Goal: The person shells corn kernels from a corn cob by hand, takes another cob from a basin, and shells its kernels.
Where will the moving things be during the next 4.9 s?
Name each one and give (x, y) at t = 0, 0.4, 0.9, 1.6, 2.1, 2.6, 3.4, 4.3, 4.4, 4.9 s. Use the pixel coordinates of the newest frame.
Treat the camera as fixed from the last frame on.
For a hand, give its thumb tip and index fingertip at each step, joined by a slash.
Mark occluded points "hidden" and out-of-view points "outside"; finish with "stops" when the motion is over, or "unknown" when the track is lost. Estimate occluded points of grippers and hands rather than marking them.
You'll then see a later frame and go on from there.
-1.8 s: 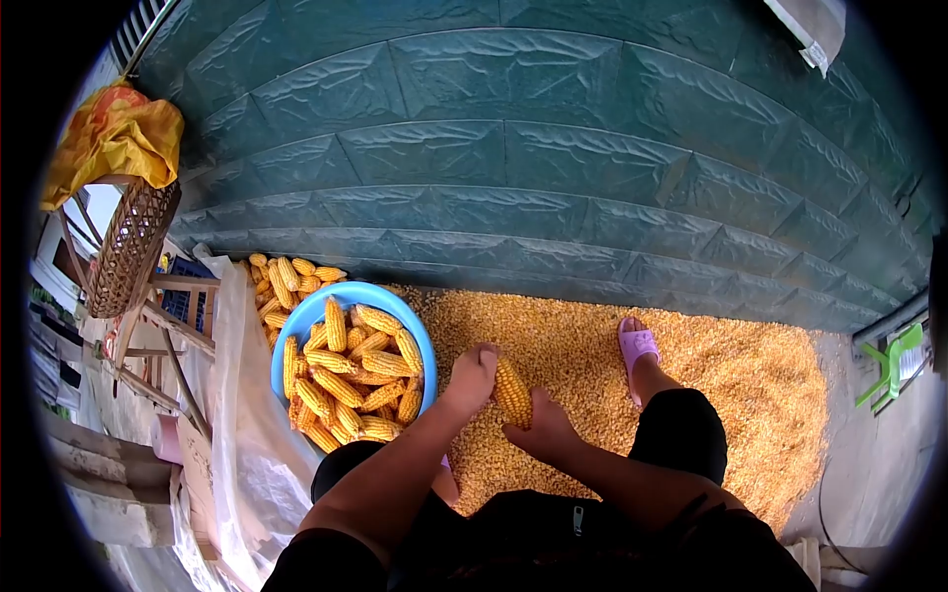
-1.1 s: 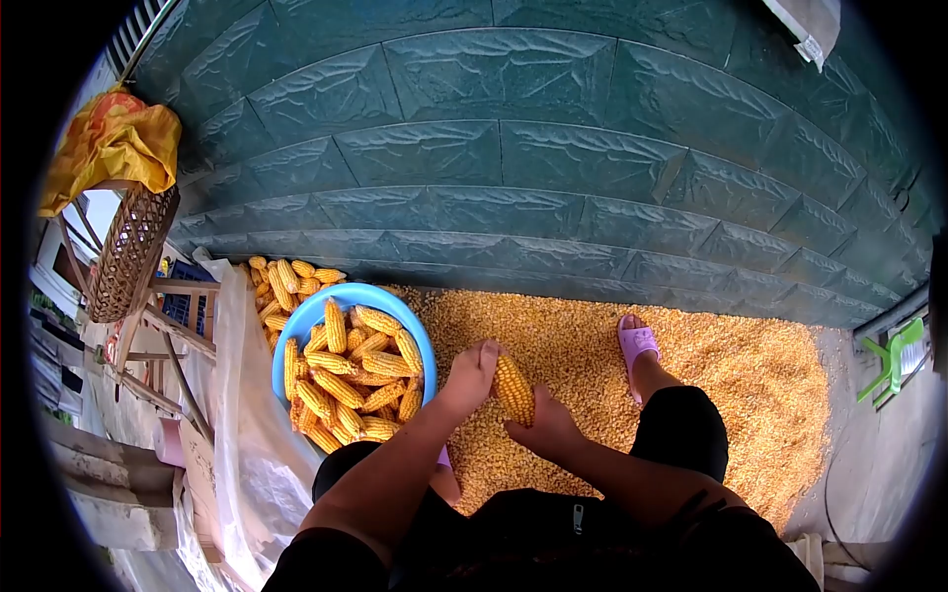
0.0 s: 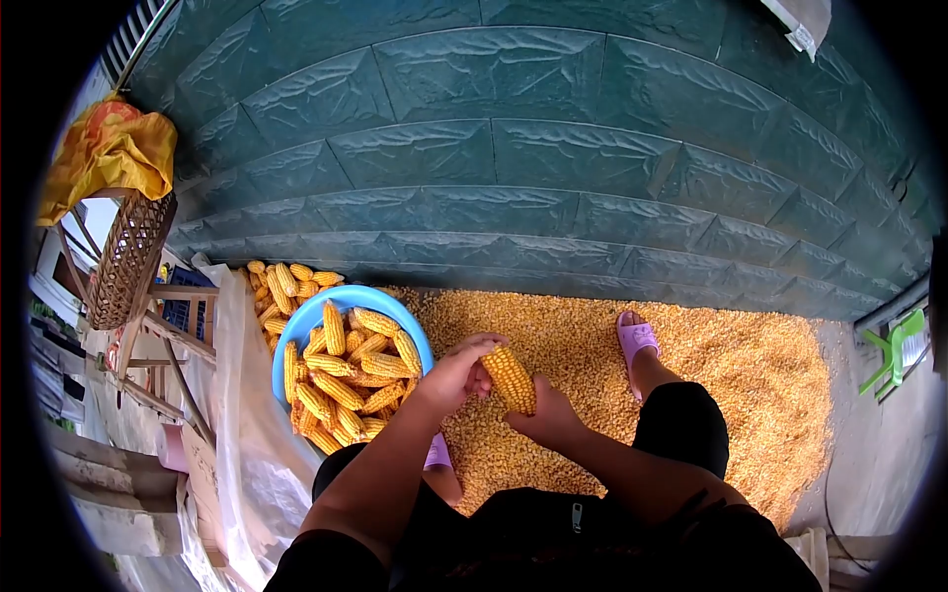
left hand: (486, 342)/(502, 344) (493, 346)/(504, 353) (496, 346)/(499, 359) (497, 344)/(497, 359) (482, 344)/(494, 354) (471, 328)/(500, 341) (493, 343)/(499, 357) (489, 350)/(503, 358) (486, 347)/(501, 358) (494, 349)/(498, 354)
right hand: (509, 418)/(531, 392) (503, 425)/(521, 405) (510, 423)/(530, 400) (515, 421)/(534, 396) (515, 421)/(533, 393) (512, 415)/(528, 388) (508, 427)/(505, 404) (508, 421)/(504, 416) (508, 421)/(503, 414) (505, 421)/(504, 406)

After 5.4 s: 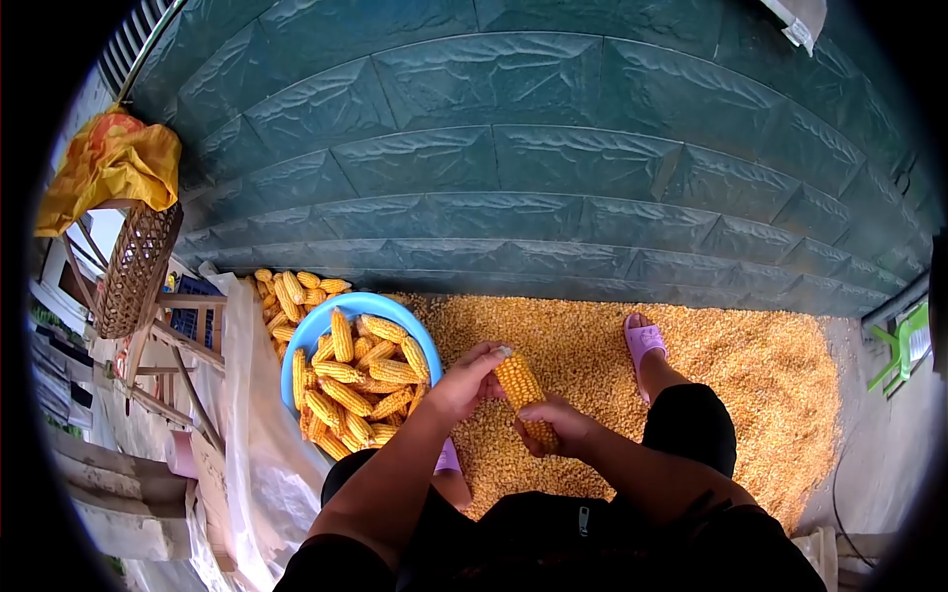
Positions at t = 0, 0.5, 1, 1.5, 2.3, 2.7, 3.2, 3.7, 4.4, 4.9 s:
left hand: (499, 347)/(510, 350) (480, 336)/(506, 350) (500, 348)/(506, 353) (507, 358)/(501, 360) (499, 351)/(500, 354) (493, 347)/(498, 370) (505, 355)/(505, 356) (504, 351)/(498, 360) (481, 338)/(504, 350) (499, 354)/(495, 355)
right hand: (522, 412)/(517, 414) (517, 415)/(514, 421) (515, 419)/(511, 412) (510, 428)/(527, 409) (511, 428)/(531, 402) (511, 424)/(526, 404) (508, 428)/(526, 410) (515, 422)/(537, 397) (519, 419)/(530, 387) (517, 429)/(530, 399)

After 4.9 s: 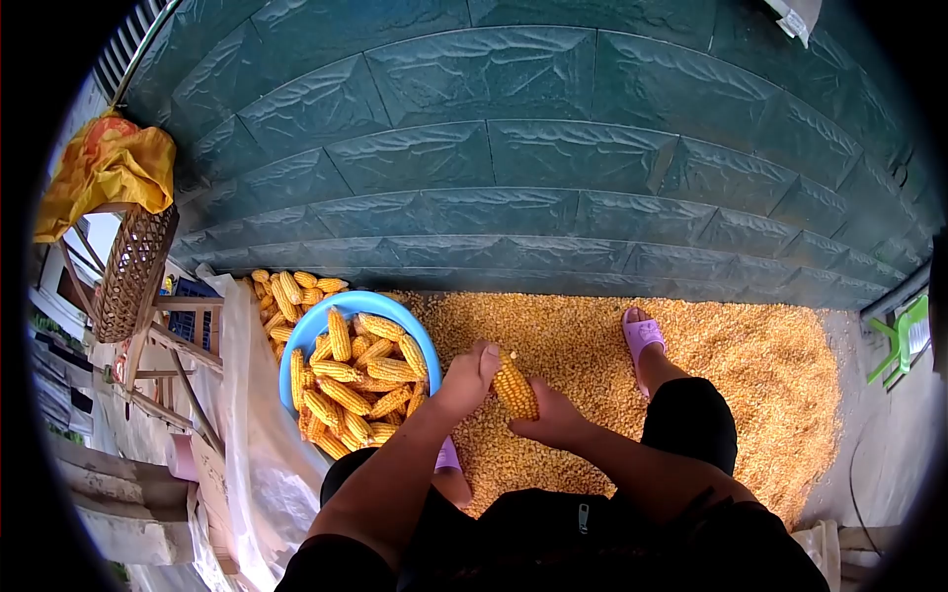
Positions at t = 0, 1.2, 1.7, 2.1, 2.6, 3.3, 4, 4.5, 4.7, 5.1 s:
left hand: (496, 350)/(492, 351) (502, 346)/(511, 346) (498, 343)/(511, 340) (498, 345)/(501, 347) (502, 347)/(507, 341) (505, 349)/(509, 343) (517, 354)/(505, 347) (481, 333)/(510, 349) (505, 351)/(512, 346) (500, 344)/(496, 351)
right hand: (515, 425)/(528, 395) (522, 410)/(509, 399) (520, 389)/(516, 391) (512, 401)/(512, 403) (520, 395)/(513, 405) (524, 390)/(513, 403) (519, 392)/(515, 402) (522, 390)/(514, 401) (524, 388)/(514, 401) (517, 394)/(512, 409)

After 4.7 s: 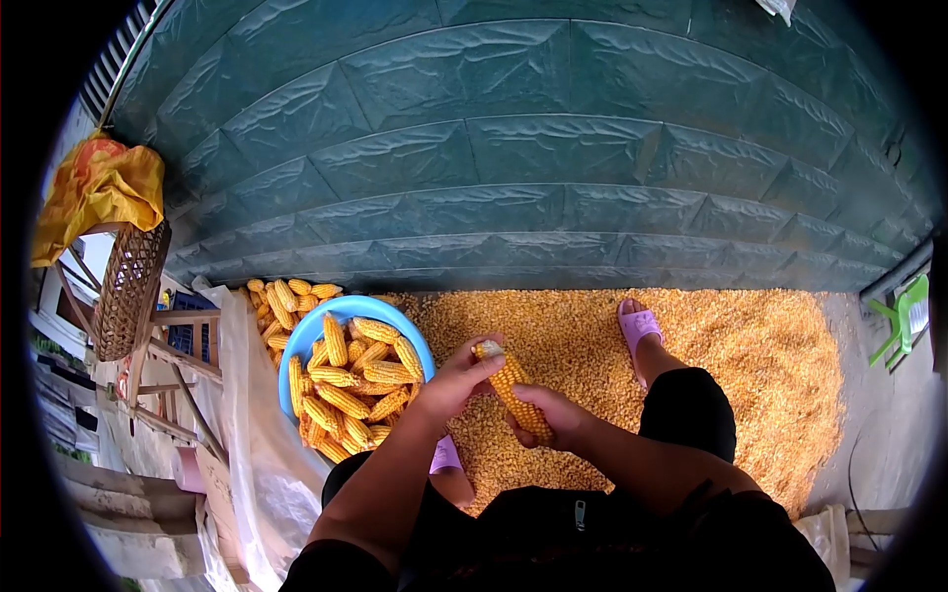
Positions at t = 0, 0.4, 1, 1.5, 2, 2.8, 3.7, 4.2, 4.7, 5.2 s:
left hand: (495, 350)/(503, 344) (490, 343)/(488, 349) (504, 349)/(499, 355) (480, 338)/(492, 351) (497, 352)/(486, 358) (501, 354)/(508, 368) (495, 353)/(502, 368) (499, 354)/(511, 378) (497, 350)/(517, 361) (494, 349)/(505, 368)
right hand: (516, 386)/(507, 400) (510, 392)/(505, 407) (502, 406)/(511, 400) (504, 405)/(517, 391) (511, 419)/(529, 386) (519, 412)/(534, 380) (512, 414)/(530, 385) (512, 417)/(534, 392) (512, 412)/(529, 388) (511, 412)/(530, 385)

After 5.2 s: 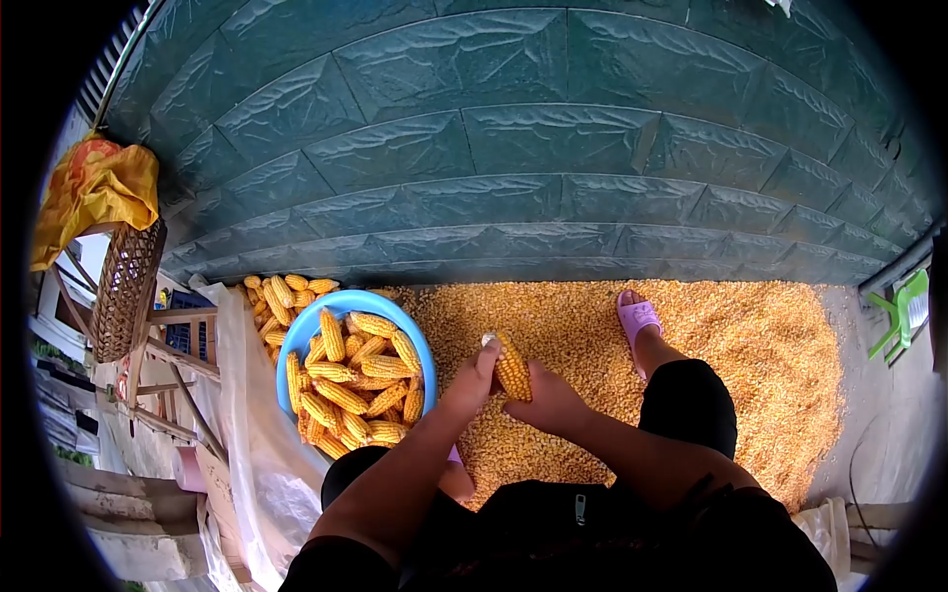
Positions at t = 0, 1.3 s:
yellow corn cob: (512, 373) (542, 317)
left hand: (492, 341)/(504, 361) (537, 367)/(529, 345)
right hand: (510, 405)/(529, 377) (535, 345)/(524, 364)

